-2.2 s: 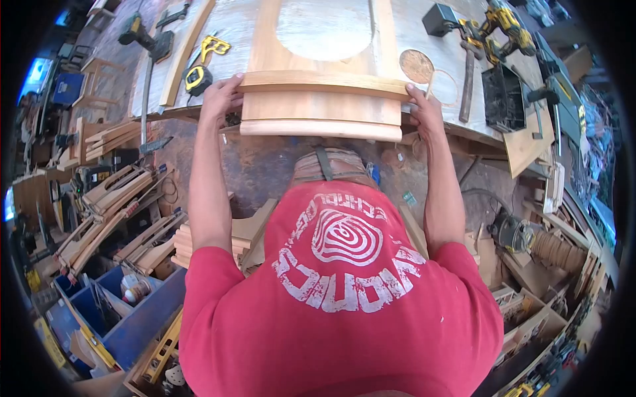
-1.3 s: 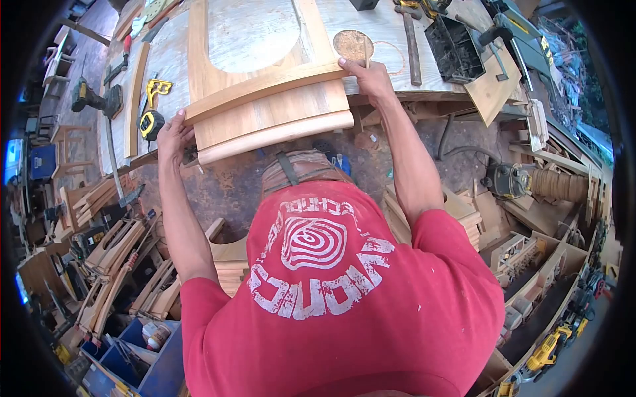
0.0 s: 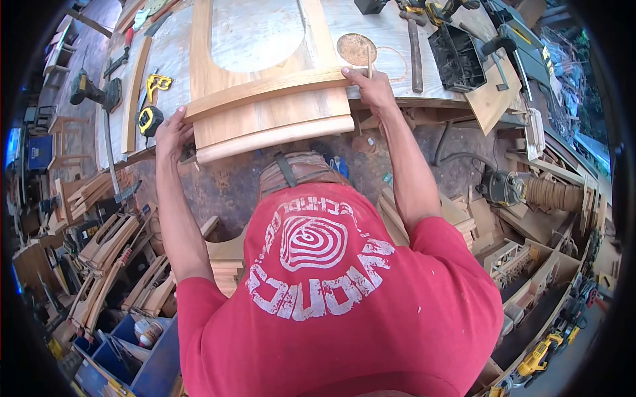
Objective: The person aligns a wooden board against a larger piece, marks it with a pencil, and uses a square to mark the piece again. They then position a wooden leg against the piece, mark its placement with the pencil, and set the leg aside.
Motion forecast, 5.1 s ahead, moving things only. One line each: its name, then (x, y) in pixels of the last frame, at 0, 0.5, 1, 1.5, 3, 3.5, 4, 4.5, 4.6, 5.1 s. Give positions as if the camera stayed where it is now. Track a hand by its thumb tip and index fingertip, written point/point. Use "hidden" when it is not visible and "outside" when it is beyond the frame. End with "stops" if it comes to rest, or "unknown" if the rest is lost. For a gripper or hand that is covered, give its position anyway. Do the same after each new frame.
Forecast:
pencil: (370, 62) (370, 63) (371, 64) (375, 63) (211, 128) (252, 133) (383, 111) (373, 89) (381, 86) (359, 75)
left hand: (182, 106)/(186, 112) (183, 106)/(188, 111) (184, 107)/(188, 114) (197, 97)/(169, 95) (260, 86)/(228, 74) (259, 86)/(228, 83) (258, 83)/(239, 87) (260, 83)/(243, 85) (259, 83)/(243, 84) (259, 84)/(242, 89)
right hand: (344, 70)/(349, 80) (345, 71)/(350, 80) (346, 70)/(352, 83) (354, 67)/(357, 79) (213, 137)/(208, 128) (253, 147)/(248, 137) (378, 110)/(377, 105) (373, 92)/(367, 83) (379, 84)/(376, 73) (354, 70)/(354, 67)

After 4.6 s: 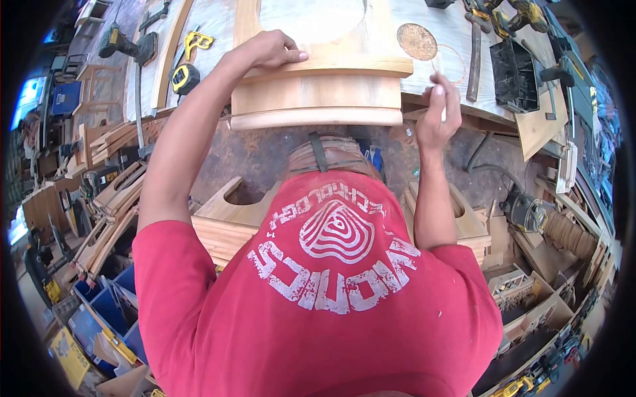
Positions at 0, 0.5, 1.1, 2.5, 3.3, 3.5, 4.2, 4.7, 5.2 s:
pencil: (439, 89) (417, 69) (418, 70) (417, 69) (252, 96) (247, 92) (454, 91) (456, 57) outside
left hand: (308, 56)/(290, 53) (308, 57)/(288, 59) (308, 56)/(291, 56) (308, 57)/(290, 54) (310, 57)/(289, 55) (310, 58)/(290, 56) (308, 57)/(291, 55) (302, 57)/(276, 35) (297, 58)/(262, 33)
right hand: (438, 87)/(436, 73) (412, 64)/(412, 59) (414, 65)/(414, 60) (413, 65)/(414, 59) (252, 101)/(253, 95) (246, 97)/(246, 93) (454, 89)/(455, 89) (465, 58)/(457, 55) outside

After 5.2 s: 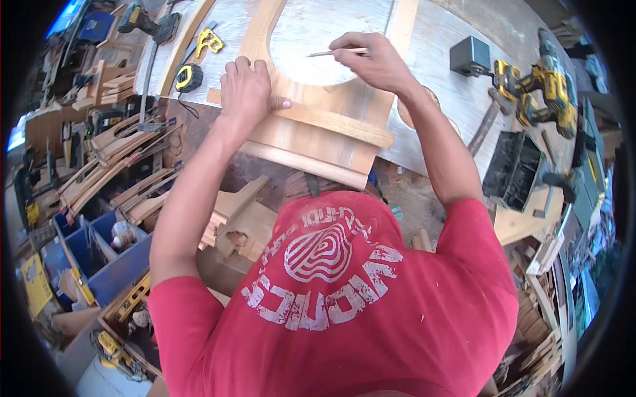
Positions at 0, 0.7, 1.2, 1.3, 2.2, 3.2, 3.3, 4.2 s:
curved wooden rail: (303, 114) (298, 126) (297, 130) (297, 132) (287, 129) (298, 96) stops
pencil: (336, 52) (241, 78) hidden hidden hidden (399, 133) stops
left hand: (284, 104)/(258, 69) (276, 110)/(219, 66) (273, 114)/(217, 72) (269, 117)/(215, 76) (208, 117)/(184, 99) (221, 86)/(221, 82) stops
right hand: (338, 54)/(333, 50) (247, 81)/(239, 79) (252, 93)/(251, 91) (300, 103)/(301, 101) (406, 168)/(408, 156) (374, 126)/(383, 128) stops

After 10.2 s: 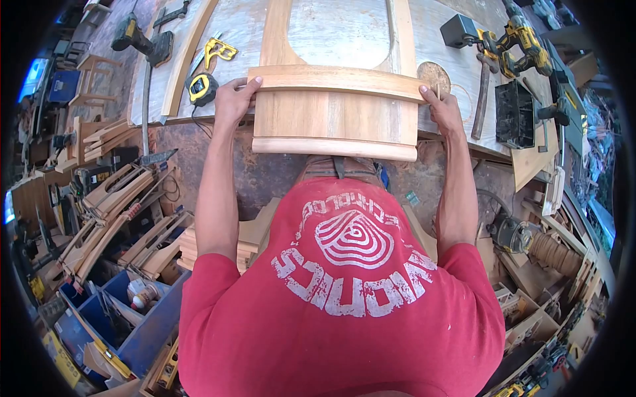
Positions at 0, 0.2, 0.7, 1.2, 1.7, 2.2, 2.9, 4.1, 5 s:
curved wooden rail: (338, 78) (337, 79) (337, 78) (340, 80) (340, 78) (340, 79) (341, 82) (339, 91) (339, 95)
pencil: (438, 91) (438, 92) (438, 92) (438, 90) (438, 90) (437, 91) (378, 16) (360, 39) hidden
left hand: (260, 78)/(249, 83) (260, 78)/(250, 83) (260, 78)/(250, 83) (259, 78)/(251, 83) (259, 77)/(252, 82) (257, 78)/(242, 70) (305, 80)/(265, 82) (301, 82)/(260, 75) (301, 83)/(260, 77)
right hand: (421, 88)/(422, 100) (421, 87)/(422, 100) (421, 89)/(422, 99) (421, 89)/(420, 97) (421, 89)/(420, 95) (419, 90)/(422, 92) (375, 8)/(364, 21) (366, 38)/(356, 43) (449, 71)/(451, 75)

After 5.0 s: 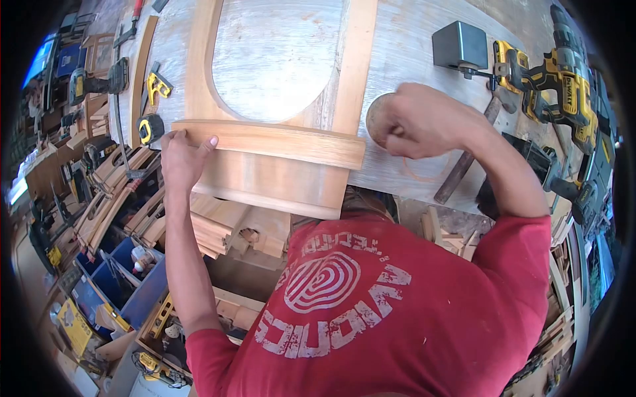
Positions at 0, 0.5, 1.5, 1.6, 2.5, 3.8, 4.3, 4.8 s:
curved wooden rail: (266, 139) (264, 136) (222, 125) (229, 126) (265, 191) (252, 166) (241, 181) (138, 85)
left hand: (215, 141)/(181, 133) (214, 142)/(181, 138) (145, 133)/(134, 112) (150, 133)/(138, 113) (193, 188)/(188, 170) (196, 174)/(175, 148) (192, 173)/(173, 141) (183, 161)/(176, 134)
right hand: (396, 137)/(403, 139) (385, 158)/(393, 152) (356, 162)/(385, 129) (358, 164)/(387, 133) (357, 212)/(376, 193) (336, 199)/(370, 170) (326, 246)/(368, 212) (119, 268)/(80, 230)

